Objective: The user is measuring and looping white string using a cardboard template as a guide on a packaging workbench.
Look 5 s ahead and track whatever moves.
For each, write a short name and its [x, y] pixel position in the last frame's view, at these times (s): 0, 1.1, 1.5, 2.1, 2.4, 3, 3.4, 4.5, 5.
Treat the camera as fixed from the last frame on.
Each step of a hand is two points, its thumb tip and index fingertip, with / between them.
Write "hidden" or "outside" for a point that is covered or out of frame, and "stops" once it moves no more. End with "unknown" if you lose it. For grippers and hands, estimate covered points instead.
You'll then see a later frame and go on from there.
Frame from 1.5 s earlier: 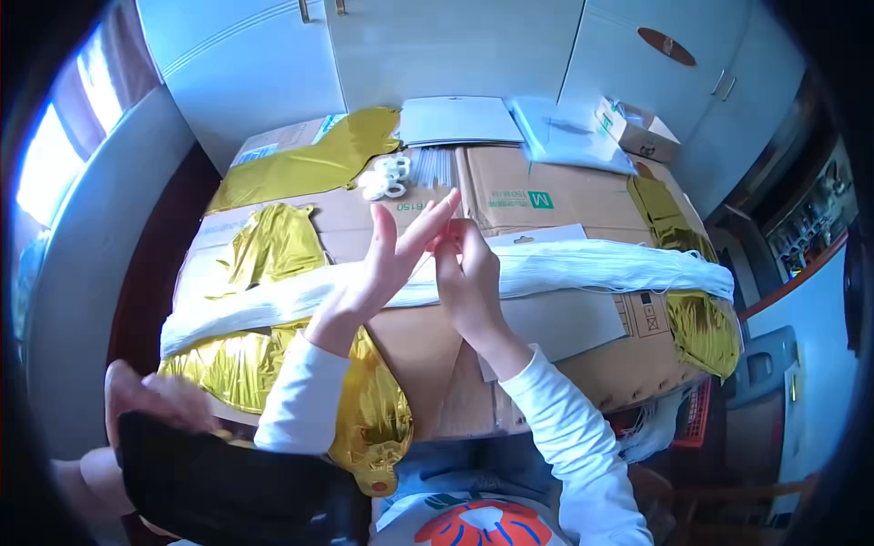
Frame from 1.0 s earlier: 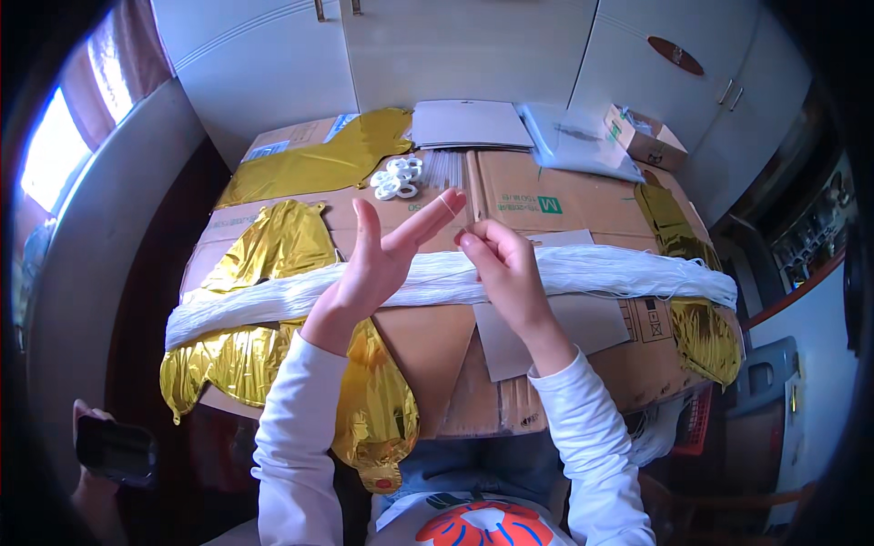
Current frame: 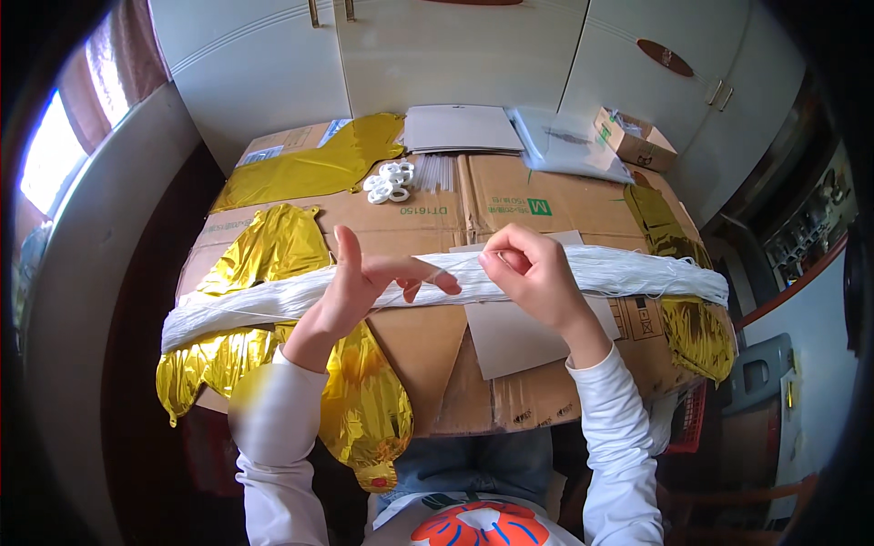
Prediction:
single white string strand: [448, 272] [425, 224] [424, 219] [443, 256] [436, 261] [432, 298] [426, 354] [417, 359] [434, 323]
left hand: [335, 218]/[449, 286] [370, 181]/[411, 172] [410, 198]/[424, 181] [421, 263]/[446, 267] [372, 242]/[447, 231] [440, 330]/[449, 318] [406, 381]/[428, 393] [399, 370]/[441, 372] [436, 334]/[456, 308]
right hand: [485, 264]/[493, 263] [454, 269]/[463, 266] [429, 228]/[414, 235] [461, 262]/[468, 261] [448, 289]/[450, 279] [467, 290]/[470, 276] [468, 364]/[466, 345] [459, 386]/[453, 354] [467, 349]/[469, 343]

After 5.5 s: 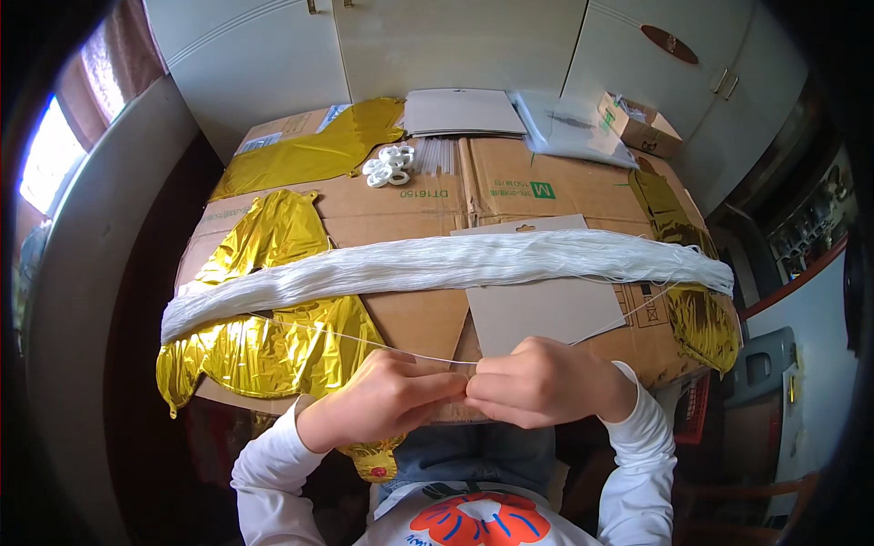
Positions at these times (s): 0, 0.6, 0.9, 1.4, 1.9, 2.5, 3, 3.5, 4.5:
single white string strand: [451, 362] [443, 381] [445, 347] [468, 417] [458, 375] [463, 419] [451, 412] [470, 400] [388, 268]
left hand: [447, 410]/[461, 388] [438, 393]/[467, 393] [426, 376]/[456, 328] [427, 438]/[480, 421] [435, 414]/[470, 358] [453, 446]/[454, 438] [442, 439]/[466, 433] [451, 417]/[446, 428] [298, 103]/[326, 162]
right hand: [479, 401]/[497, 391] [458, 383]/[457, 378] [464, 381]/[465, 377] [486, 420]/[490, 411] [460, 416]/[456, 407] [482, 416]/[495, 403] [481, 405]/[491, 392] [492, 418]/[519, 407] [751, 101]/[751, 151]

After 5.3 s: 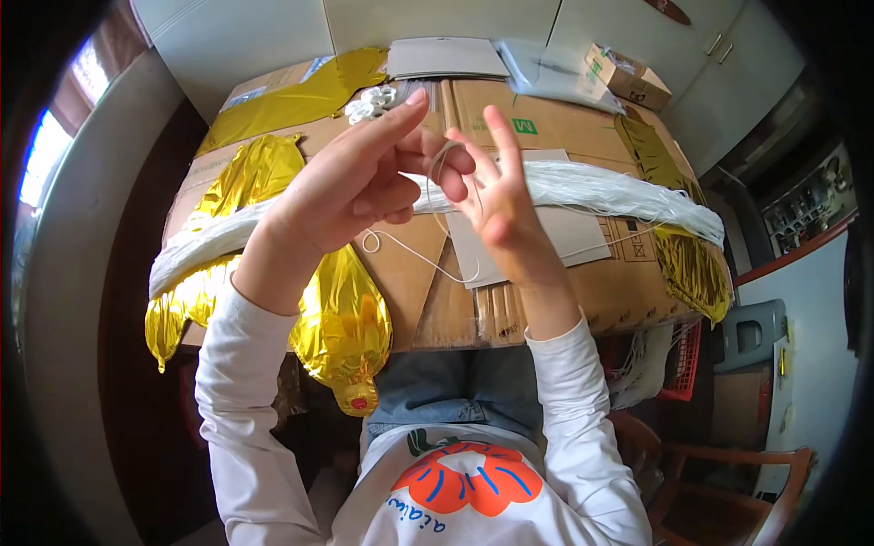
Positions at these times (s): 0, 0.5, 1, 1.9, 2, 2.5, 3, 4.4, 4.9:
single white string strand: [440, 164] [419, 134] [476, 253] [438, 267] [418, 239] [462, 313] [404, 225] [479, 289] [404, 274]
left hand: [414, 87]/[453, 163] [346, 82]/[424, 98] [421, 231]/[445, 286] [391, 279]/[451, 270] [388, 259]/[438, 224] [457, 316]/[479, 325] [379, 259]/[416, 203] [455, 281]/[435, 336] [351, 198]/[367, 282]
right hand: [510, 223]/[493, 113] [452, 213]/[447, 236] [515, 199]/[536, 209] [481, 262]/[483, 256] [468, 297]/[476, 289] [484, 273]/[497, 261] [472, 296]/[478, 289] [482, 248]/[497, 247] [499, 300]/[528, 176]

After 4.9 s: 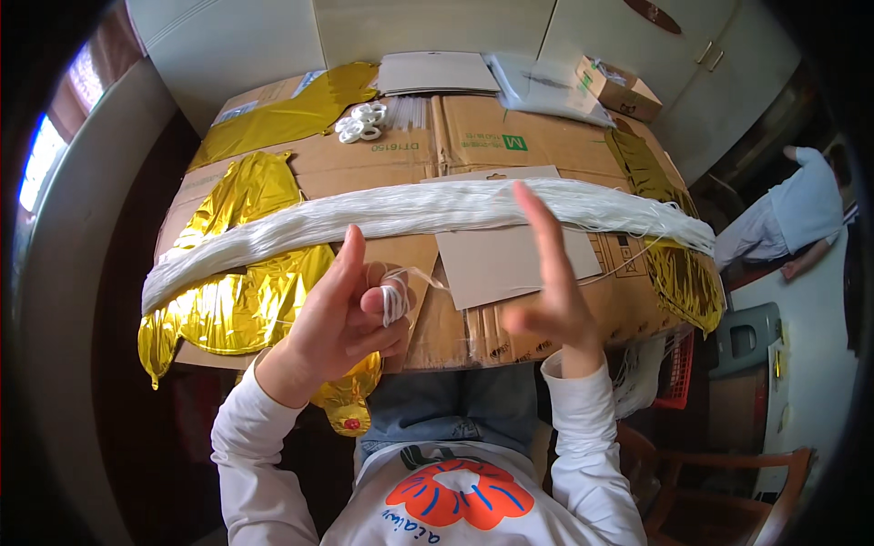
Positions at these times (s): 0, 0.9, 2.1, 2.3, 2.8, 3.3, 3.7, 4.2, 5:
single white string strand: [393, 299] [437, 261] [410, 277] [424, 379] [440, 334] [453, 336] [454, 324] [417, 311] [455, 355]
left hand: [340, 223]/[357, 308] [354, 216]/[453, 241] [396, 318]/[429, 260] [406, 415]/[411, 357] [438, 402]/[422, 351] [446, 407]/[449, 354] [444, 394]/[474, 317] [368, 337]/[450, 324] [448, 376]/[465, 379]
right hand: [489, 323]/[516, 198] [437, 296]/[439, 296] [420, 341]/[441, 343] [432, 360]/[454, 349] [460, 360]/[479, 348] [458, 353]/[473, 346] [457, 373]/[475, 365] [461, 348]/[474, 345] [458, 374]/[484, 366]

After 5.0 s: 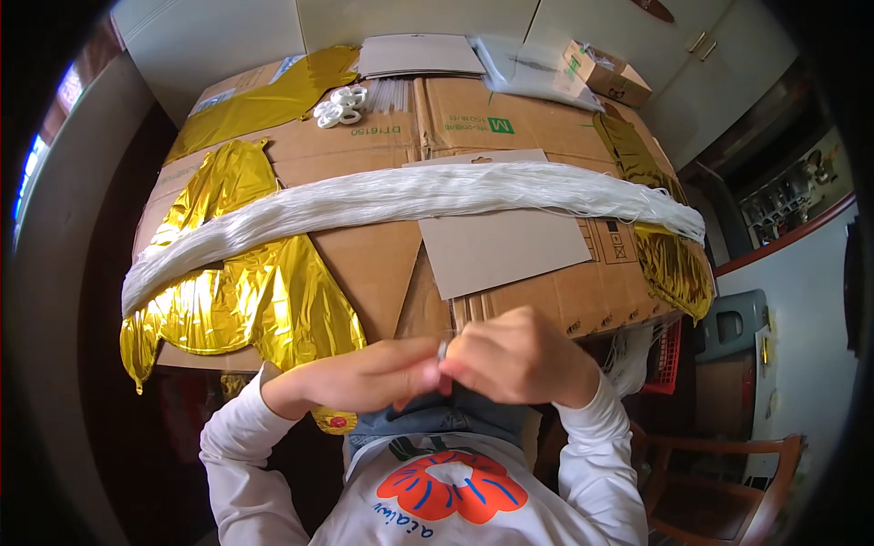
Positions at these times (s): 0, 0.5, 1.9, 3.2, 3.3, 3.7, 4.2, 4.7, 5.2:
single white string strand: [444, 351] [388, 270] [444, 310] [451, 326] [466, 425] [465, 429] [458, 395] [462, 317] [461, 258]
left hand: [437, 374]/[454, 375] [362, 277]/[416, 261] [367, 295]/[465, 305] [449, 456]/[450, 397] [433, 485]/[464, 423] [420, 499]/[464, 441] [436, 448]/[460, 402] [458, 265]/[476, 266] [433, 266]/[459, 267]
right hand: [447, 371]/[475, 362] [435, 396]/[455, 386] [427, 330]/[432, 279] [434, 389]/[433, 377] [452, 418]/[445, 403] [444, 444]/[462, 419] [432, 409]/[457, 383] [461, 264]/[458, 252] [446, 279]/[441, 247]

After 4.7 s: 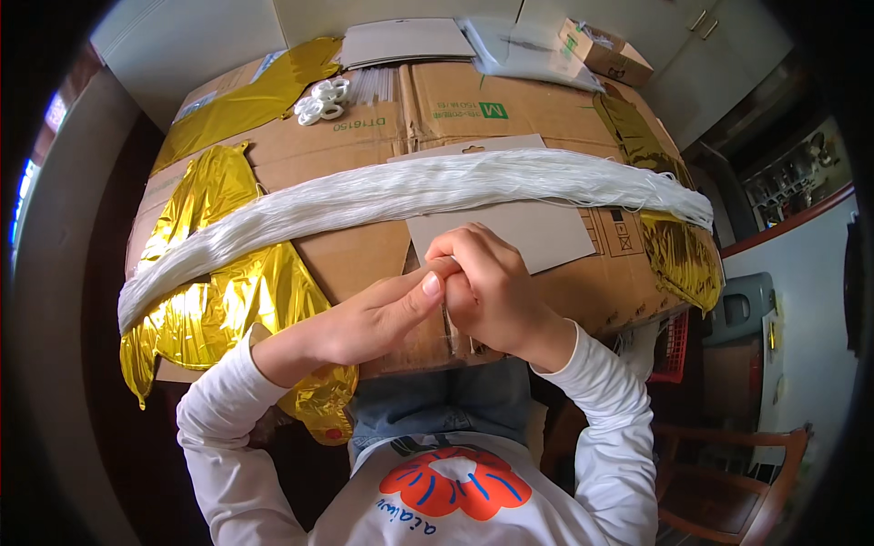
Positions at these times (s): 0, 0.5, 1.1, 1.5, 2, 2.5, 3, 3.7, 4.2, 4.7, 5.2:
single white string strand: [451, 328] [445, 266] [448, 258] [454, 288] [461, 330] [458, 347] [440, 306] [465, 327] [453, 346] [432, 335] [451, 306]
left hand: [440, 277]/[466, 269] [410, 282]/[445, 275] [435, 263]/[452, 265] [448, 320]/[452, 262] [421, 394]/[459, 335] [372, 338]/[456, 354] [414, 284]/[454, 275] [361, 336]/[458, 338] [338, 275]/[431, 351] [407, 311]/[461, 296] [370, 325]/[443, 307]
right hand: [449, 269]/[444, 257] [431, 288]/[423, 255] [442, 270]/[448, 250] [448, 261]/[443, 243] [444, 338]/[462, 316] [446, 347]/[459, 336] [459, 278]/[444, 263] [454, 349]/[466, 318] [433, 366]/[467, 344] [445, 302]/[441, 289] [454, 313]/[438, 297]

